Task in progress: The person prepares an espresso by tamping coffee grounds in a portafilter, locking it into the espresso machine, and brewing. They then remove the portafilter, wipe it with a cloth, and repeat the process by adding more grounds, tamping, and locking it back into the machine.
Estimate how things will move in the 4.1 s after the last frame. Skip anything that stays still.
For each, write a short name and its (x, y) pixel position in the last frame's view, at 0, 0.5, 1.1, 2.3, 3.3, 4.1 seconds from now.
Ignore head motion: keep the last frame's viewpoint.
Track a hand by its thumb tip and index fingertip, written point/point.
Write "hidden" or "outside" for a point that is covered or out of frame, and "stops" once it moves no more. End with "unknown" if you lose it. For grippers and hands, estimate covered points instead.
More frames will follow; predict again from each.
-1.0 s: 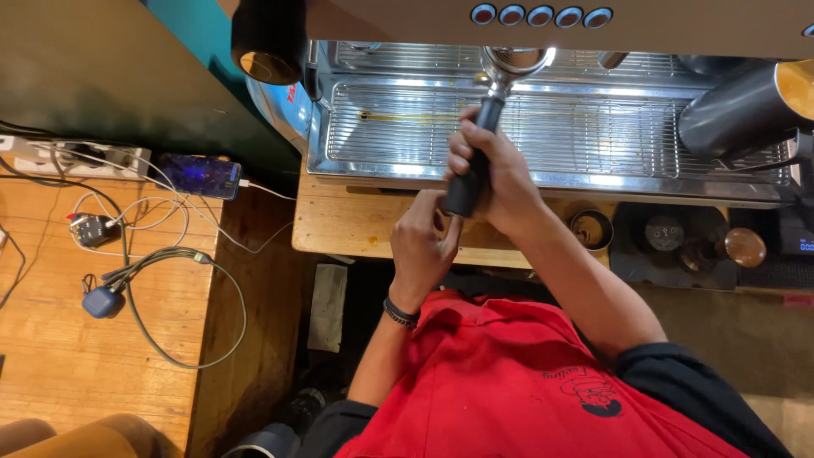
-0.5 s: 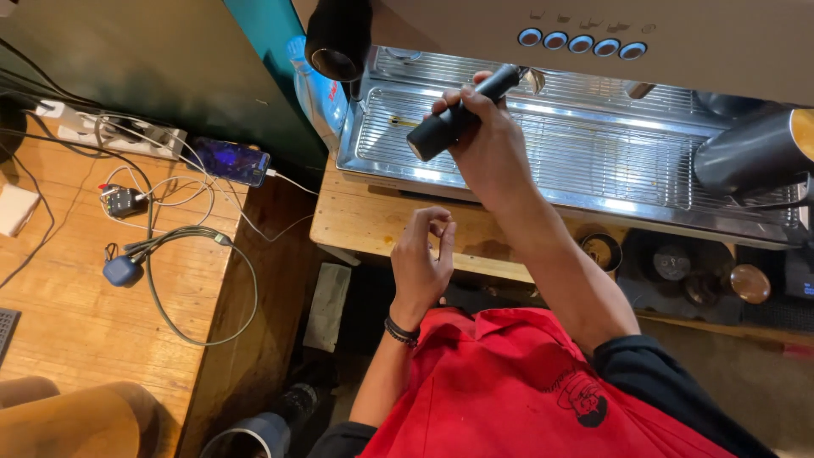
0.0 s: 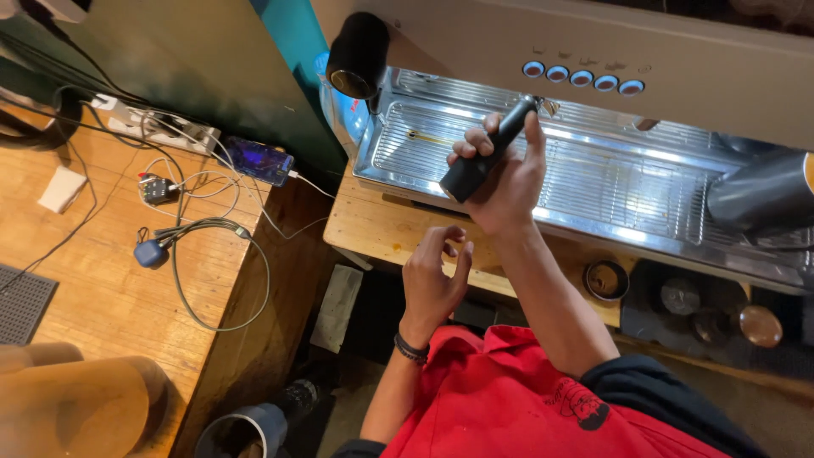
black-handled spouted portafilter: (493, 144) (509, 151) (518, 152) stops
black metal pitcher: (763, 195) (763, 195) (763, 195) (783, 200) (544, 143) (527, 155)
left hand: (466, 243)/(464, 235) (502, 247)/(506, 250) (571, 143)/(569, 114) (639, 254)/(641, 246) (503, 242)/(501, 233) (588, 303)/(594, 278)
right hand: (533, 118)/(494, 128) (539, 121)/(489, 151) (565, 240)/(559, 230) (808, 241)/(756, 250) (551, 181)/(527, 200) (648, 272)/(651, 266)

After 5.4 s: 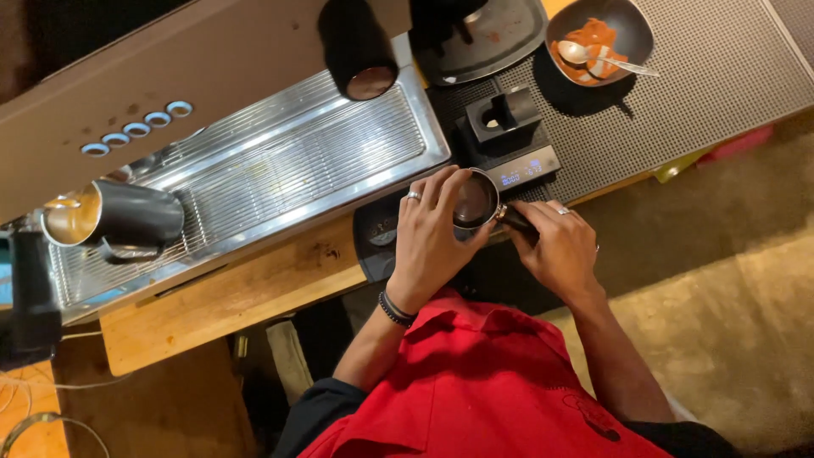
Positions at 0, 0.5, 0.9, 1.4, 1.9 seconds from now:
black-handled portafilter with empty basket: (493, 209) (537, 101) (511, 100) (517, 93) (518, 97)
black dosing ring: (471, 198) (523, 88) (491, 110) (494, 100) (495, 100)
left hand: (490, 222)/(470, 170) (500, 167)/(493, 155) (503, 168)/(516, 156) (551, 180)/(557, 151) (583, 139)/(574, 132)
right hand: (505, 231)/(510, 208) (545, 139)/(561, 111) (533, 111)/(536, 88) (542, 96)/(544, 77) (564, 75)/(558, 60)

